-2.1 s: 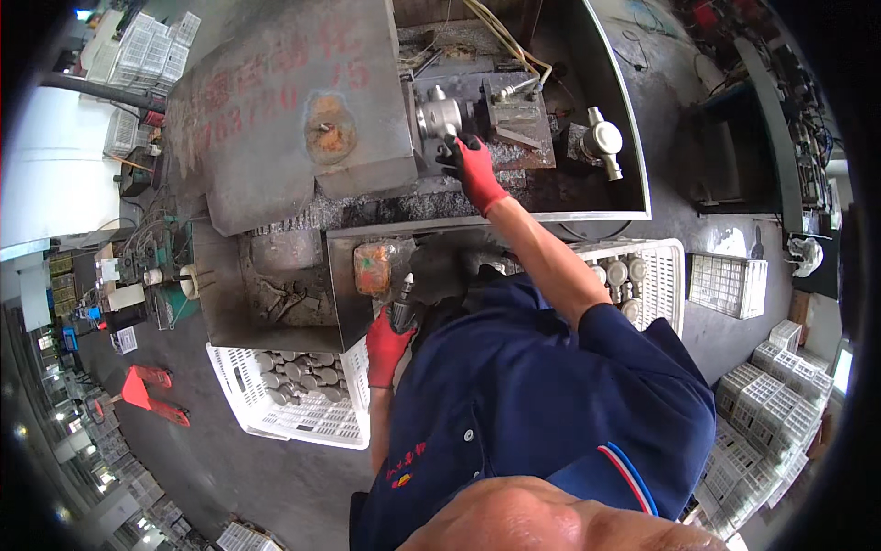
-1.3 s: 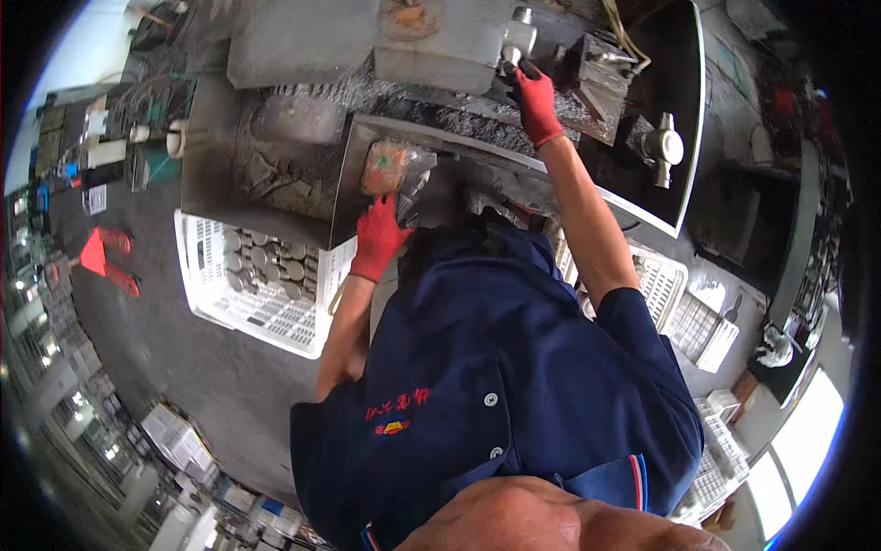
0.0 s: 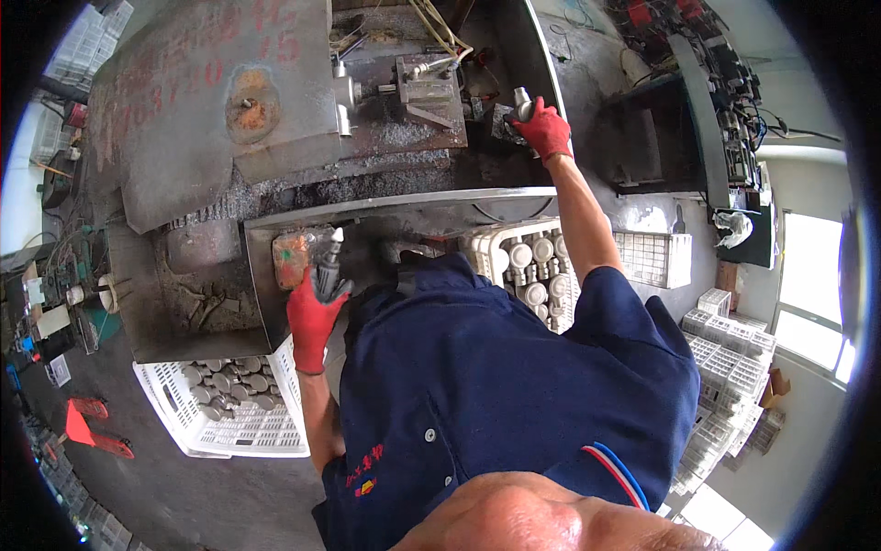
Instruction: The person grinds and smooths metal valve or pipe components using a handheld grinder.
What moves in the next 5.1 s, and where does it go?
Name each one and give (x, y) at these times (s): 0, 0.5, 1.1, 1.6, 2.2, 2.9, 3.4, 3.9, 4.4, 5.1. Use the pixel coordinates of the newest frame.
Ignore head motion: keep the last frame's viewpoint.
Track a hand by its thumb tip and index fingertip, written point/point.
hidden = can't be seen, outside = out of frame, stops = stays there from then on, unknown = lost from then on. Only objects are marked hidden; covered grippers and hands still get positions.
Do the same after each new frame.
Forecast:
handheld pneumatic grinder: (328, 267) (346, 226) (353, 219) (356, 233) (347, 253) (359, 262) (342, 281) (317, 307) (323, 320) (342, 328)
metal valve body: (524, 118) (414, 136) (385, 147) (370, 157) (508, 180) (528, 325) (495, 297) hidden hidden hidden
left hand: (347, 292)/(311, 266) (374, 247)/(335, 219) (371, 234)/(339, 208) (365, 250)/(337, 212) (364, 273)/(337, 237) (366, 279)/(352, 245) (354, 296)/(334, 267) (339, 325)/(302, 294) (293, 363)/(262, 353) (238, 371)/(218, 377)
right hand: (511, 124)/(537, 98) (427, 147)/(433, 110) (404, 173)/(403, 142) (391, 148)/(371, 114) (531, 193)/(519, 175) (547, 325)/(543, 332) (501, 290)/(501, 296) (494, 251)/(490, 241) (311, 292)/(315, 284) (339, 305)/(331, 300)

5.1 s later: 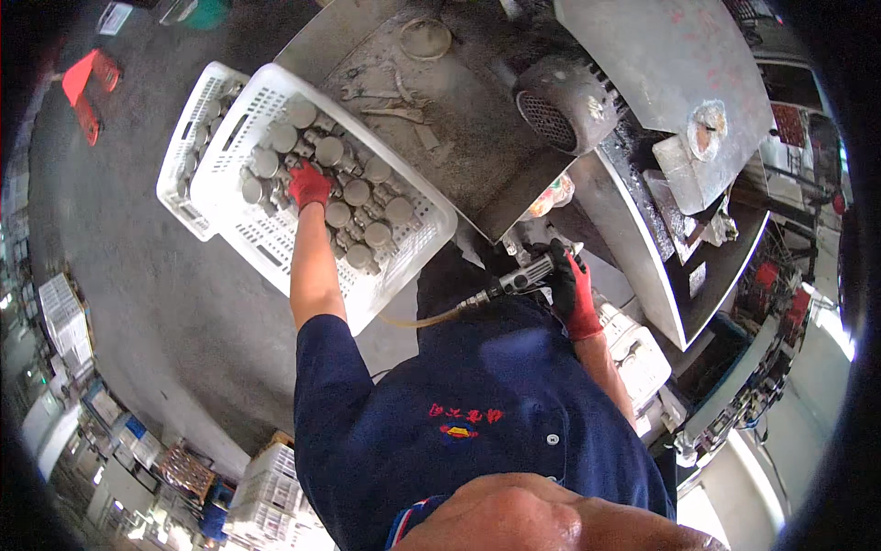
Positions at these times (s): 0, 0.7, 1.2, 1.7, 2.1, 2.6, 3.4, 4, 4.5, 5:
handheld pneumatic grinder: (527, 274) (571, 259) (645, 253) (588, 228) (572, 244) (560, 237) (543, 262) (555, 256) (553, 255) (546, 228)
metal valve body: (714, 190) (714, 190) (714, 190) (684, 162) (704, 210) (715, 297) stops
metal valve body: (300, 168) (587, 104) (675, 100) (672, 99) (672, 99) (672, 99) (691, 114) (686, 202) (683, 163) (683, 158)
left hand: (330, 176)/(301, 158) (636, 179)/(673, 128) (694, 200)/(726, 185) (575, 257)/(587, 217) (564, 267)/(572, 231) (551, 262)/(558, 223) (542, 288)/(537, 243) (549, 279)/(557, 241) (548, 277)/(553, 243) (539, 249)/(543, 209)
right hand: (552, 262)/(543, 247) (596, 244)/(585, 238) (666, 248)/(659, 244) (662, 160)/(647, 157) (687, 217)/(677, 217) (694, 302)/(699, 312) (722, 145)/(726, 123) (681, 226)/(674, 221) (675, 176)/(661, 177) (666, 169)/(659, 165)

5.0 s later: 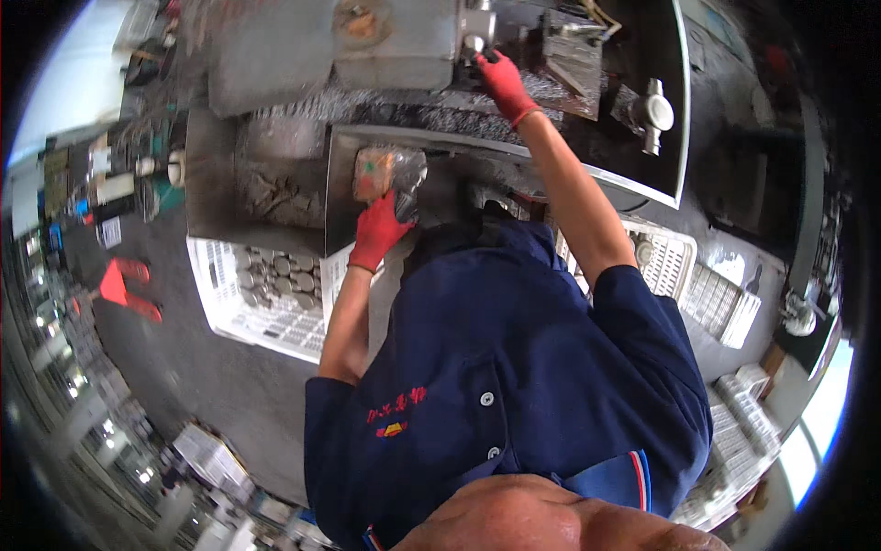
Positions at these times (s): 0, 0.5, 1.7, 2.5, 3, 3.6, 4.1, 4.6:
handheld pneumatic grinder: (407, 201) (402, 177) (444, 173) (476, 140) (474, 147) (439, 178) (463, 212) (451, 211)
metal valve body: (657, 113) (657, 113) (595, 108) (534, 84) (522, 78) (621, 159) (616, 354) (589, 344)
left hand: (414, 223)/(393, 190) (404, 199)/(383, 167) (460, 198)/(433, 158) (487, 164)/(460, 124) (472, 172)/(461, 124) (446, 205)/(438, 159) (456, 233)/(469, 197) (445, 233)/(457, 199)
right hand: (470, 53)/(477, 53) (484, 54)/(481, 56) (586, 132)/(592, 86) (562, 96)/(552, 75) (550, 73)/(535, 41) (646, 182)/(640, 155) (621, 362)/(630, 359) (582, 344)/(605, 353)

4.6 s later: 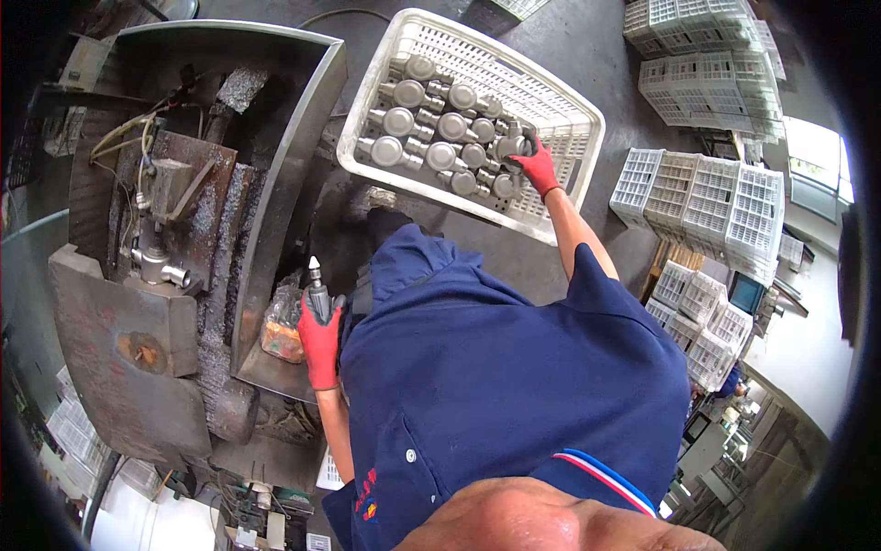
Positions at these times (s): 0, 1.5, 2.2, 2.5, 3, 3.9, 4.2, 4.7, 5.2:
handheld pneumatic grinder: (318, 296) (311, 320) (333, 356) (343, 347) (336, 352) (263, 284) (239, 306) (311, 354) (310, 325)
metal valve body: (156, 266) (156, 266) (156, 266) (156, 266) (156, 266) (156, 266) (156, 266) (165, 245) (229, 168)
metal valve body: hidden hidden hidden (353, 420) (373, 417) (151, 355) (154, 365) stops
left hand: (337, 306)/(308, 287) (338, 320)/(298, 315) (362, 420)/(352, 428) (358, 415)/(338, 423) (382, 417)/(364, 438) (179, 357)/(147, 383) (262, 306)/(216, 315) (330, 345)/(302, 356) (334, 327)/(303, 330)
right hand: (510, 156)/(527, 128) (444, 131)/(449, 107) (307, 350)/(314, 349) (317, 342)/(324, 339) (311, 336)/(315, 336) (244, 261)/(239, 260) (214, 272)/(213, 271) (185, 260)/(189, 256) (270, 173)/(262, 143)

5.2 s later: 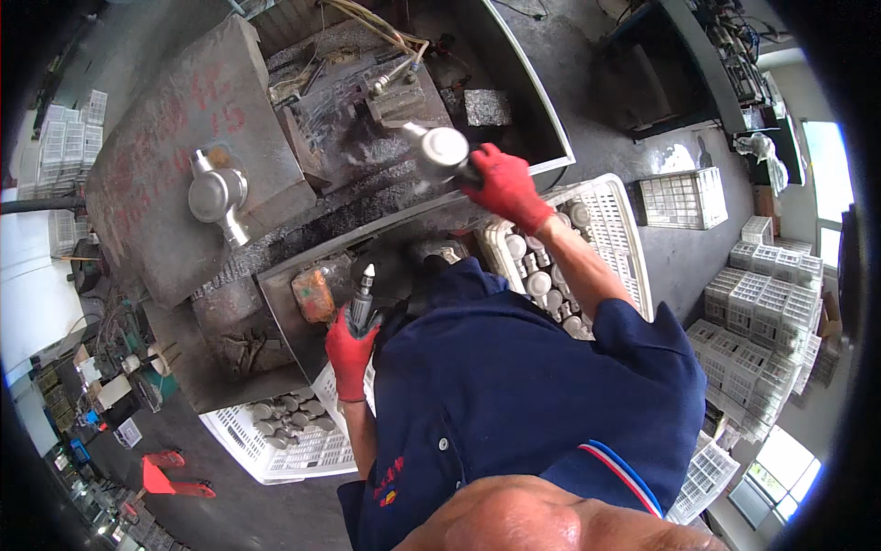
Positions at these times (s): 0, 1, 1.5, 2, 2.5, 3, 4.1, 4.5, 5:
handheld pneumatic grinder: (361, 306) (362, 321) (344, 325) (354, 320) (356, 321) (352, 321) (338, 290) (330, 306) (339, 295)
metal valve body: (442, 152) (506, 94) stops
metal valve body: (216, 196) (225, 180) (228, 148) (343, 154) (322, 127) (324, 123) (325, 121) (315, 128) (308, 135)
left hand: (377, 325)/(350, 304) (377, 338)/(347, 320) (360, 336)/(337, 322) (368, 333)/(342, 319) (371, 334)/(347, 322) (367, 332)/(341, 319) (352, 309)/(321, 290) (347, 321)/(315, 304) (359, 310)/(321, 291)
right hand: (461, 188)/(476, 164) (232, 250)/(205, 208) (255, 185)/(267, 159) (368, 170)/(361, 167) (329, 140)/(330, 143) (330, 142)/(335, 145) (341, 147)/(341, 142) (334, 163)/(342, 143) (491, 101)/(514, 66)

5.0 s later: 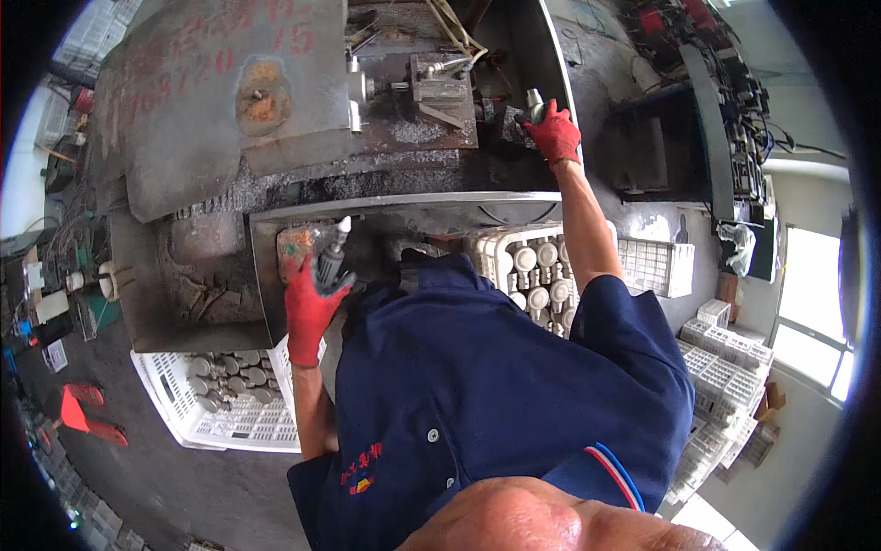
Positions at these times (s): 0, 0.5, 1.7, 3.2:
handheld pneumatic grinder: (330, 260) (351, 223) (369, 222) (375, 281)
metal valve body: (537, 118) (428, 136) (382, 153) (547, 328)
left hand: (348, 281)/(312, 251) (378, 248)/(345, 218) (377, 243)/(351, 198) (379, 303)/(377, 266)
right hand: (523, 122)/(554, 98) (437, 144)/(441, 100) (402, 149)/(383, 104) (536, 333)/(565, 325)

